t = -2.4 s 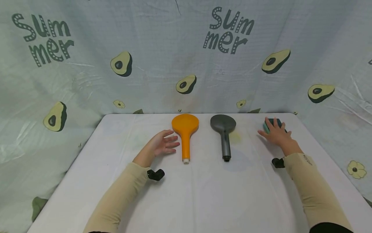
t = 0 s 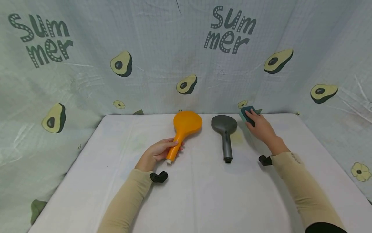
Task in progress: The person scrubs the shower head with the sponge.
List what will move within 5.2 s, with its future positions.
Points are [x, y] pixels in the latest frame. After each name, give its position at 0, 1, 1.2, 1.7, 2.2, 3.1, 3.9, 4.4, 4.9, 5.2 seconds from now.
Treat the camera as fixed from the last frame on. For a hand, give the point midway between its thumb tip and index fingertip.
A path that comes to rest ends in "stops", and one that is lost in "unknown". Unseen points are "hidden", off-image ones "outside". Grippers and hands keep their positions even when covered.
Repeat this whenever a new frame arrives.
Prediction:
teal sponge: [249, 116] [204, 117] [200, 119] [204, 116] [196, 119] [191, 118] [187, 117] [201, 109] [192, 116] [201, 110]
left hand: [178, 141] [177, 137] [177, 137] [177, 136] [175, 133] stops
right hand: [243, 118] [200, 122] [196, 124] [199, 121] [192, 125] [188, 126] [185, 125] [198, 113] [190, 123] [197, 116]

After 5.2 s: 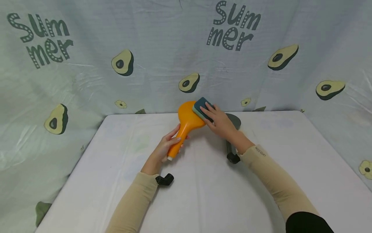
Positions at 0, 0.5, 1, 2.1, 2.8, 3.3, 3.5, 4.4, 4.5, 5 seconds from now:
teal sponge: [204, 109] [190, 119] [202, 110] [190, 116] [196, 105] [189, 106] [199, 102] [197, 105] [203, 103] [188, 116]
right hand: [199, 115] [187, 126] [197, 115] [186, 120] [190, 108] [184, 110] [192, 104] [193, 107] [198, 104] [184, 120]

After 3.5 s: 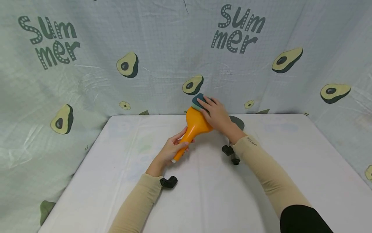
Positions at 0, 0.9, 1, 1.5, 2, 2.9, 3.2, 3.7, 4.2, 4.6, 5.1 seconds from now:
teal sponge: [202, 104] [201, 107] [207, 104] [192, 117] [207, 105] [197, 118] [207, 109] [196, 117] [199, 113] [192, 119] [201, 108]
right hand: [196, 106] [196, 109] [202, 105] [188, 122] [203, 108] [193, 123] [204, 114] [193, 124] [196, 119] [189, 124] [197, 112]

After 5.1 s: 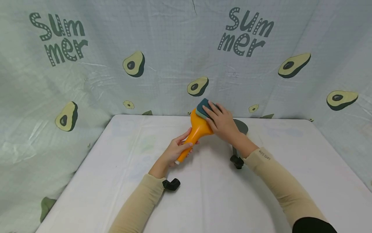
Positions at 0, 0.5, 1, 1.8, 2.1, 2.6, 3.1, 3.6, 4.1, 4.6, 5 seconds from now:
teal sponge: [206, 110] [203, 110] [190, 118] [203, 110] [201, 110] [207, 110] [208, 108] [203, 119] [217, 108] [202, 123] [215, 115]
right hand: [202, 114] [198, 112] [186, 121] [198, 113] [197, 114] [202, 114] [204, 113] [200, 125] [212, 113] [198, 132] [209, 121]

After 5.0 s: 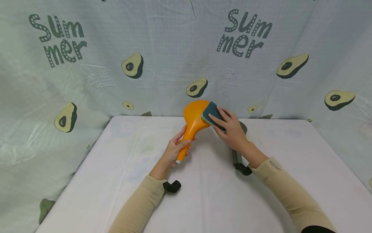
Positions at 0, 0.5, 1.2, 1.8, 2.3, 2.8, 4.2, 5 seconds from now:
orange shower head: [194, 125] [191, 124] [193, 125] [194, 124] [192, 123] [193, 125] [204, 130] [202, 136]
teal sponge: [214, 115] [205, 121] [214, 111] [222, 111] [209, 118] [208, 117] [220, 106] [198, 119]
left hand: [185, 132] [183, 130] [185, 130] [186, 130] [184, 129] [186, 131] [197, 139] [197, 141]
right hand: [208, 122] [203, 130] [211, 119] [220, 113] [208, 127] [207, 126] [217, 107] [195, 127]

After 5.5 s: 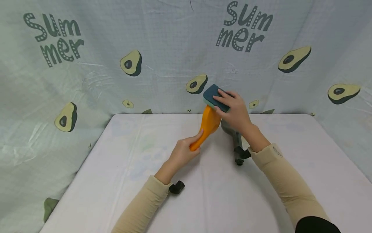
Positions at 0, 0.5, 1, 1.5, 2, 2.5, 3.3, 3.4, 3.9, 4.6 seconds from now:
orange shower head: [208, 127] [208, 128] [209, 126] [209, 126] [204, 130] [205, 124] [197, 122] [197, 122] [189, 118] [189, 117]
teal sponge: [216, 98] [211, 103] [221, 100] [223, 100] [201, 115] [219, 104] [218, 109] [224, 107] [226, 107] [222, 108]
left hand: [198, 139] [199, 140] [199, 140] [199, 139] [198, 137] [198, 136] [191, 131] [190, 130] [185, 127] [183, 127]
right hand: [210, 104] [208, 108] [219, 100] [220, 102] [200, 123] [215, 109] [215, 114] [220, 112] [223, 111] [219, 112]

